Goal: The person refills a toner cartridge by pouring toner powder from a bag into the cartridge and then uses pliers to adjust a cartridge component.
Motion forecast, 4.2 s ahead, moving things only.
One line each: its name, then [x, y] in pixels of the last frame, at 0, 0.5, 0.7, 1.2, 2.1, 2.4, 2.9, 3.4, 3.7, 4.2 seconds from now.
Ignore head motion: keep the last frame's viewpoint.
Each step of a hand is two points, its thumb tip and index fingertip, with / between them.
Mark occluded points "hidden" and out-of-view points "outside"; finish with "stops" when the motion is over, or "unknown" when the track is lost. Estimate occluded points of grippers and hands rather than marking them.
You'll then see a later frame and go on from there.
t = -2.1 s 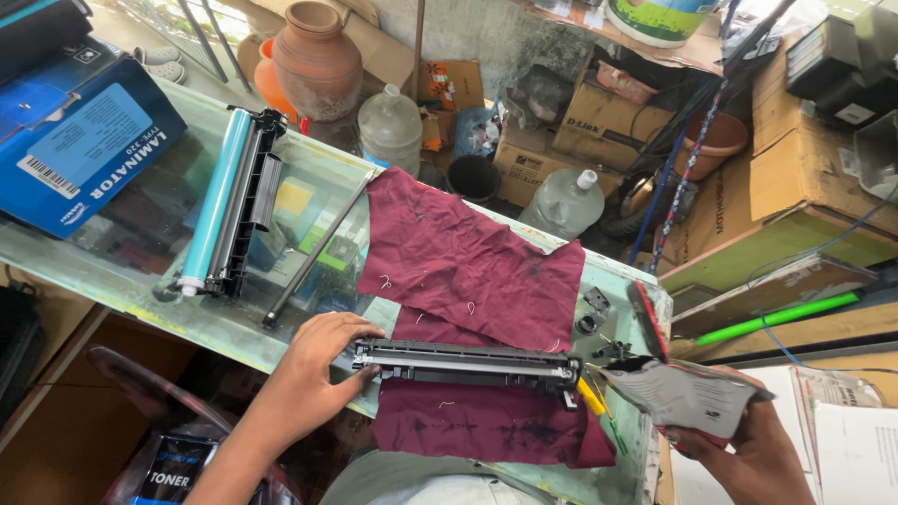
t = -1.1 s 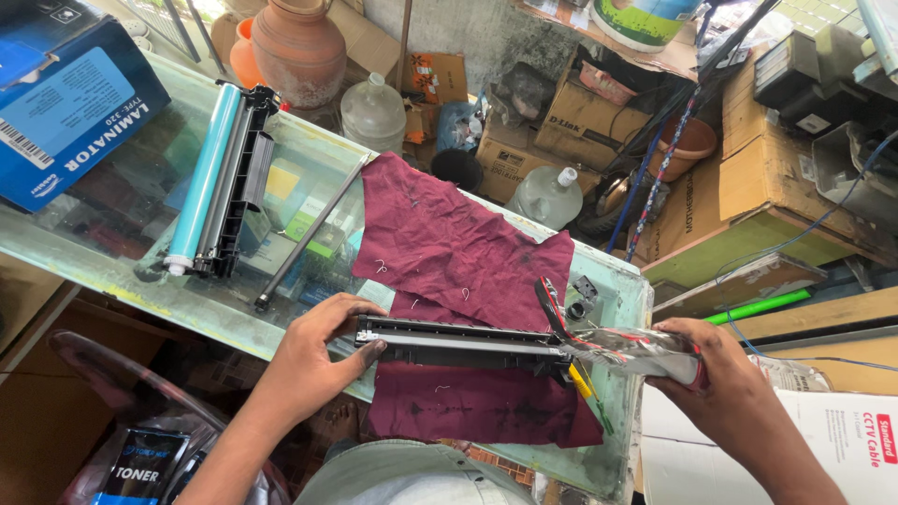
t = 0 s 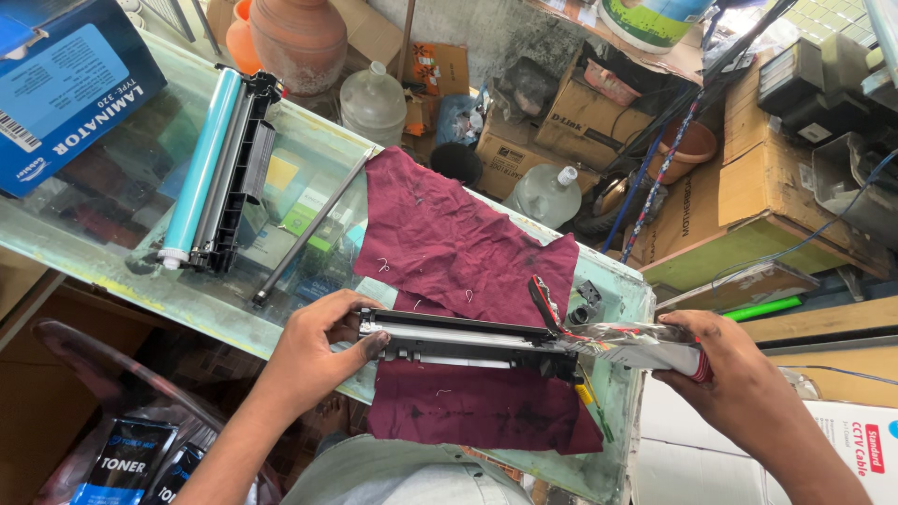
opened silver toner powder bag: [633, 346] [632, 342] [630, 340] [631, 341] [634, 338] [636, 339] [632, 336] [621, 332] [616, 331] [611, 327]
right hand: [658, 375]/[672, 318] [661, 368]/[672, 311] [660, 368]/[672, 310] [664, 367]/[672, 313] [662, 363]/[669, 309] [661, 364]/[671, 307] [658, 363]/[667, 308] [646, 360]/[656, 303] [643, 358]/[653, 300] [641, 353]/[647, 293]

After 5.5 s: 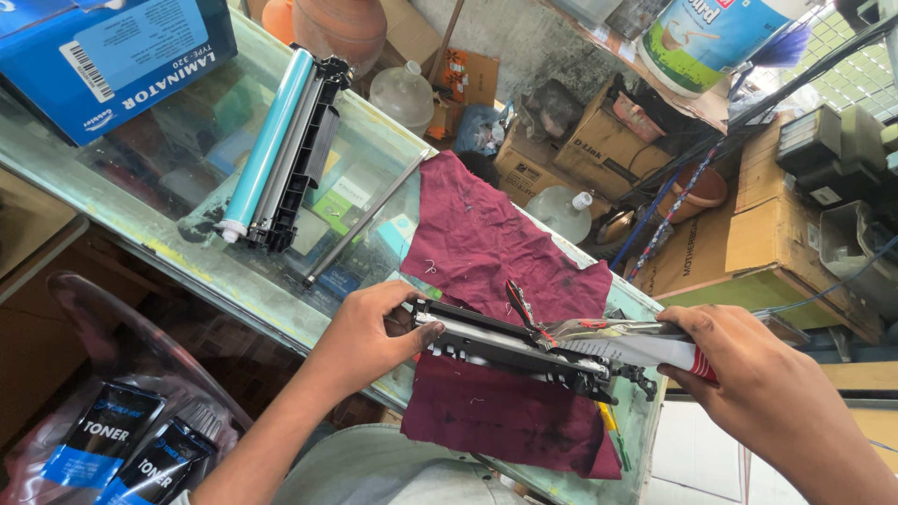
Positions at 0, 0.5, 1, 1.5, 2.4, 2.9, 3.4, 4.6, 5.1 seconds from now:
opened silver toner powder bag: [627, 342] [617, 338] [603, 332] [586, 328] [564, 319] [551, 312] [546, 310] [546, 312] [558, 317]
right hand: [671, 374]/[674, 314] [665, 369]/[663, 308] [654, 364]/[650, 299] [639, 359]/[633, 296] [624, 351]/[616, 283] [610, 342]/[598, 274] [605, 337]/[591, 272] [608, 341]/[594, 275] [619, 345]/[606, 281]

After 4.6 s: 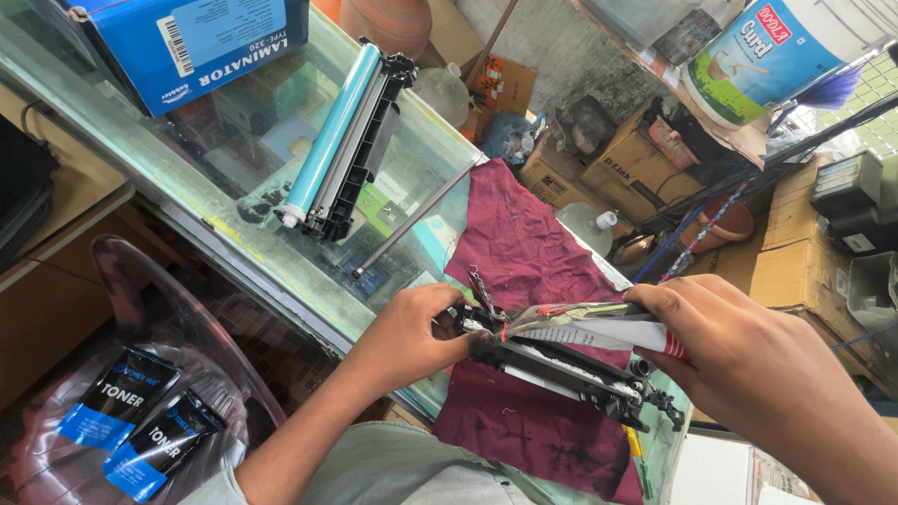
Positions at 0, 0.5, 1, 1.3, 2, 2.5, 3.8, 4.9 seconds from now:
opened silver toner powder bag: [592, 327] [603, 333] [611, 336] [617, 338] [627, 345] [635, 350] [653, 364] [663, 368]
right hand: [654, 363]/[646, 296] [664, 368]/[657, 303] [669, 372]/[671, 311] [682, 374]/[675, 314] [697, 384]/[685, 321] [703, 390]/[693, 327] [726, 402]/[712, 343] [739, 400]/[723, 349]

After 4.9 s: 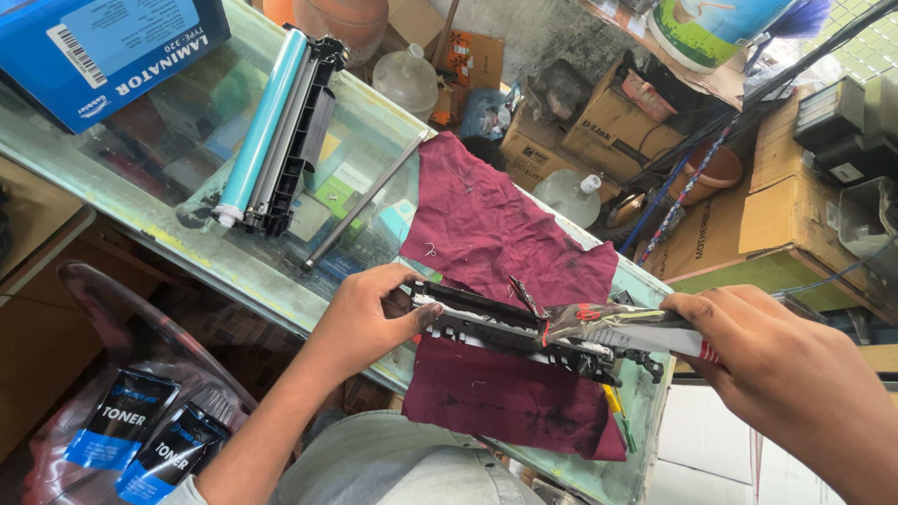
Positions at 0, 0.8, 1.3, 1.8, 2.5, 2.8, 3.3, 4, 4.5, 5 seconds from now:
opened silver toner powder bag: [627, 330] [636, 333] [650, 338] [691, 352] [693, 352] [693, 351] [691, 351] [682, 346] [677, 341] [670, 338]
right hand: [704, 352]/[682, 303] [710, 358]/[688, 305] [707, 371]/[700, 311] [721, 377]/[741, 328] [737, 378]/[744, 331] [743, 379]/[745, 334] [749, 379]/[746, 331] [745, 373]/[737, 325] [741, 372]/[731, 316] [738, 366]/[725, 315]

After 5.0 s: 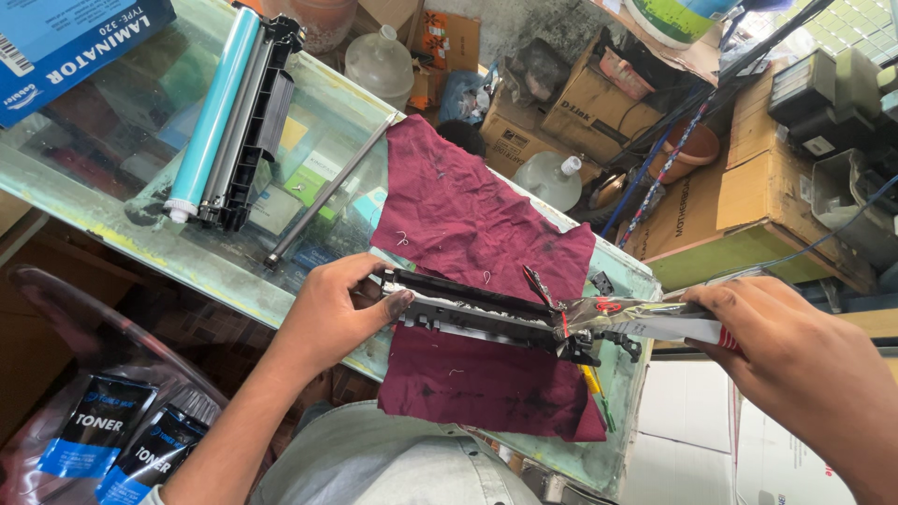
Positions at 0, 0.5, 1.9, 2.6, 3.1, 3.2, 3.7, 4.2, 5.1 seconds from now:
opened silver toner powder bag: [647, 320] [639, 317] [615, 311] [604, 308] [599, 307] [599, 307] [593, 308] [587, 306] [573, 300]
right hand: [713, 345]/[700, 295] [708, 346]/[694, 293] [687, 330]/[673, 287] [684, 324]/[660, 278] [681, 323]/[657, 281] [681, 323]/[657, 281] [673, 323]/[652, 279] [666, 316]/[646, 277] [649, 322]/[631, 272]

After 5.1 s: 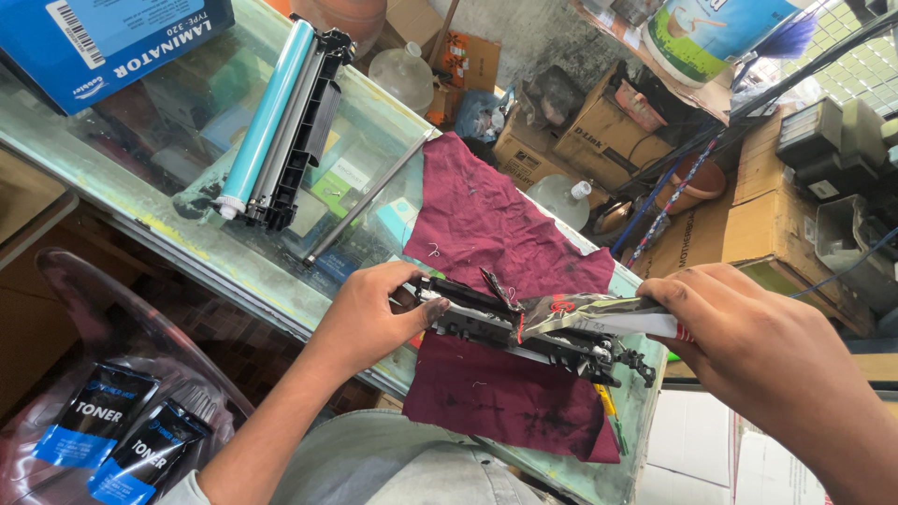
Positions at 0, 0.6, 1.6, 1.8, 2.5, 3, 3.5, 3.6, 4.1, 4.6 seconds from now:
opened silver toner powder bag: [600, 316] [591, 314] [580, 310] [580, 309] [567, 304] [560, 299] [552, 298] [551, 298] [544, 294] [535, 292]
right hand: [675, 342]/[660, 293] [667, 337]/[653, 291] [652, 330]/[643, 284] [649, 331]/[642, 282] [640, 326]/[630, 275] [635, 323]/[623, 273] [625, 319]/[612, 267] [624, 318]/[611, 266] [617, 314]/[601, 261] [607, 313]/[591, 257]

